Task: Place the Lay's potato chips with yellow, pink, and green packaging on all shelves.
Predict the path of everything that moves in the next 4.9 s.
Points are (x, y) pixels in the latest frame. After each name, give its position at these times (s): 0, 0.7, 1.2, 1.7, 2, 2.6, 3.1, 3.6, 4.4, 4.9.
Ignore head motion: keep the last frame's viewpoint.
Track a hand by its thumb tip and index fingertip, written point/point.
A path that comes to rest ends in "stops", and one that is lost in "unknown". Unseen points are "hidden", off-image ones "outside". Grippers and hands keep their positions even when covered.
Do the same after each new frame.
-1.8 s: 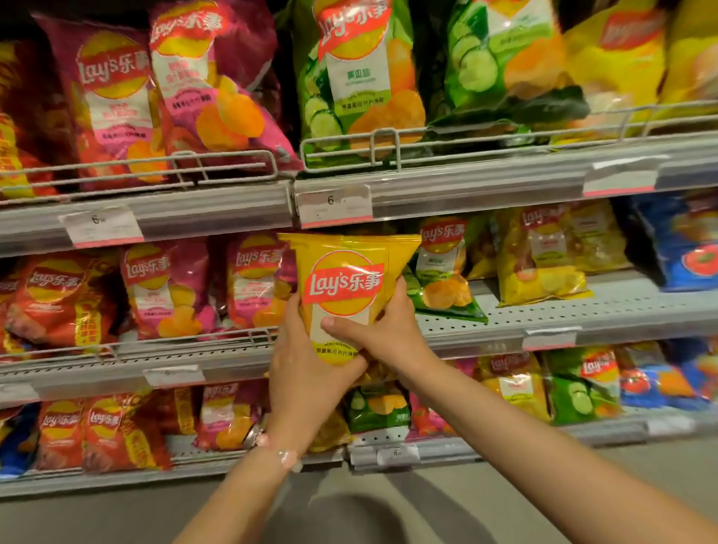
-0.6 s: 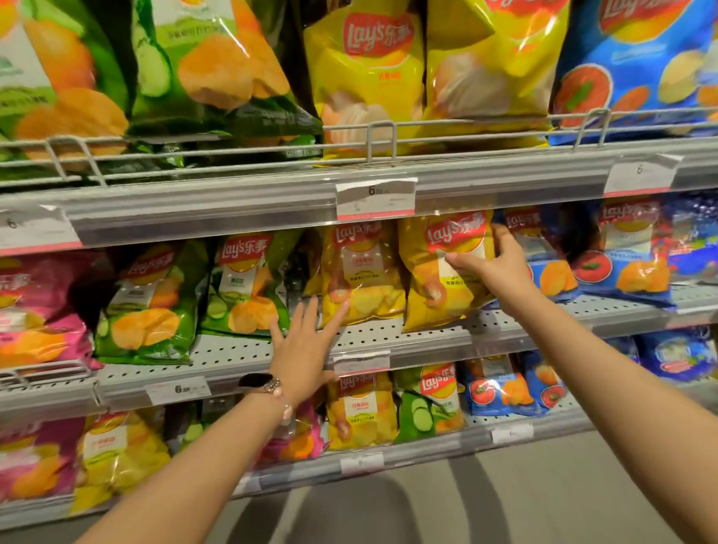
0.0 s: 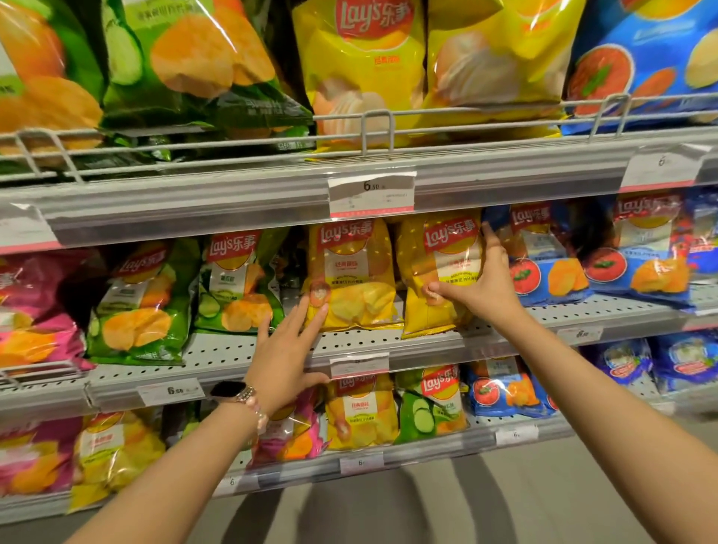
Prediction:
green Lay's chip bag: (431, 400) (431, 400) (431, 400) (422, 395) (429, 395) (403, 412) (360, 423) (343, 422) (279, 413) (283, 408)
pink Lay's chip bag: (292, 432) (292, 432) (292, 432) (292, 432) (292, 432) (280, 409) (285, 406) (240, 420) (170, 449) (188, 446)
left hand: (334, 374)/(324, 298) (333, 378)/(321, 309) (340, 470)/(351, 406) (317, 445)/(352, 406) (319, 440)/(353, 400) (324, 447)/(320, 396) (299, 426)/(263, 402) (248, 430)/(215, 405) (180, 468)/(133, 443) (198, 462)/(156, 434)
right hand: (429, 285)/(482, 223) (436, 286)/(456, 255) (427, 402)/(437, 373) (415, 402)/(446, 360) (420, 404)/(453, 365) (388, 424)/(440, 385) (347, 438)/(393, 391) (325, 434)/(365, 400) (265, 418)/(304, 400) (265, 412)/(317, 400)

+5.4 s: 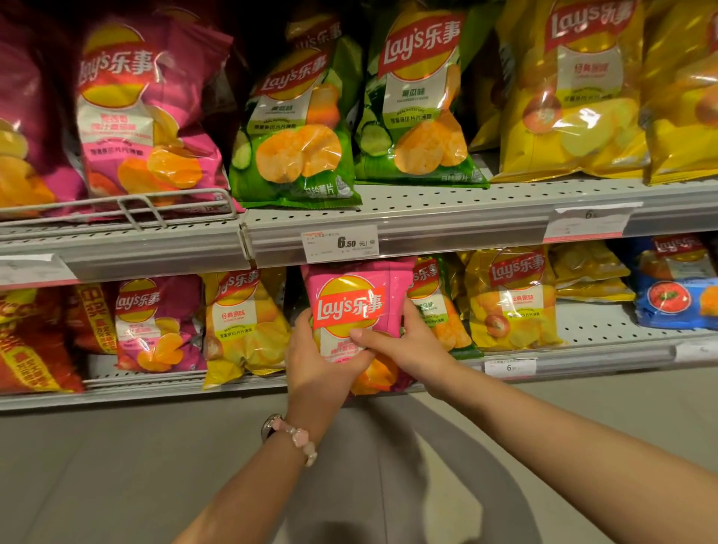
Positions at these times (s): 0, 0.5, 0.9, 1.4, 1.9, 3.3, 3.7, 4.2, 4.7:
pink Lay's chip bag: (359, 323) (375, 325) (380, 321) (324, 310) (263, 306) (240, 322) stops
yellow Lay's chip bag: (243, 325) (250, 320) (250, 317) (186, 335) (145, 351) (299, 334) (427, 319) (559, 307) (624, 281)
left hand: (381, 345)/(336, 307) (276, 336)/(200, 297) (274, 338)/(209, 296) (204, 373)/(132, 309) (159, 397)/(79, 335) (317, 387)/(256, 310) (460, 379)/(396, 289) (549, 390)/(496, 277) (508, 357)/(551, 288)
right hand: (352, 334)/(372, 295) (366, 326)/(381, 297) (370, 318)/(384, 292) (317, 287)/(346, 273) (244, 296)/(272, 278) (301, 311)/(329, 290) (410, 299)/(461, 276) (573, 288)/(615, 268) (644, 260)/(670, 240)

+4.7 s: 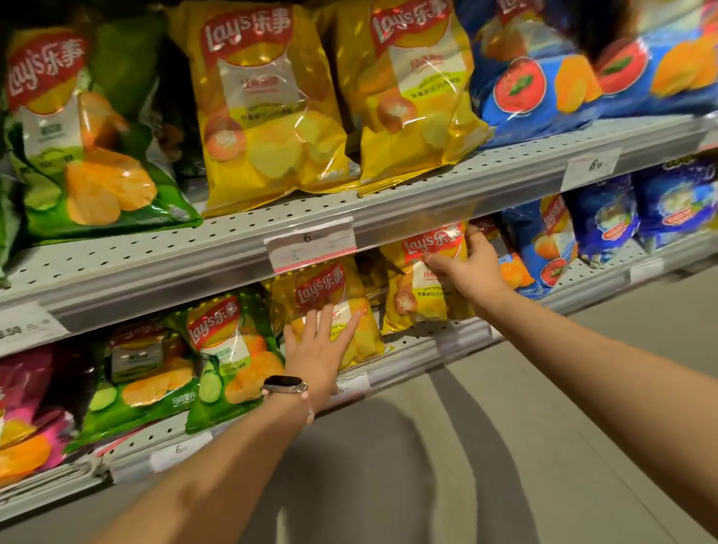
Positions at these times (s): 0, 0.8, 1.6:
yellow Lay's chip bag: (424, 278) (404, 287) (402, 290)
right hand: (422, 259)/(444, 234) (395, 306)/(456, 251) (389, 318)/(439, 277)

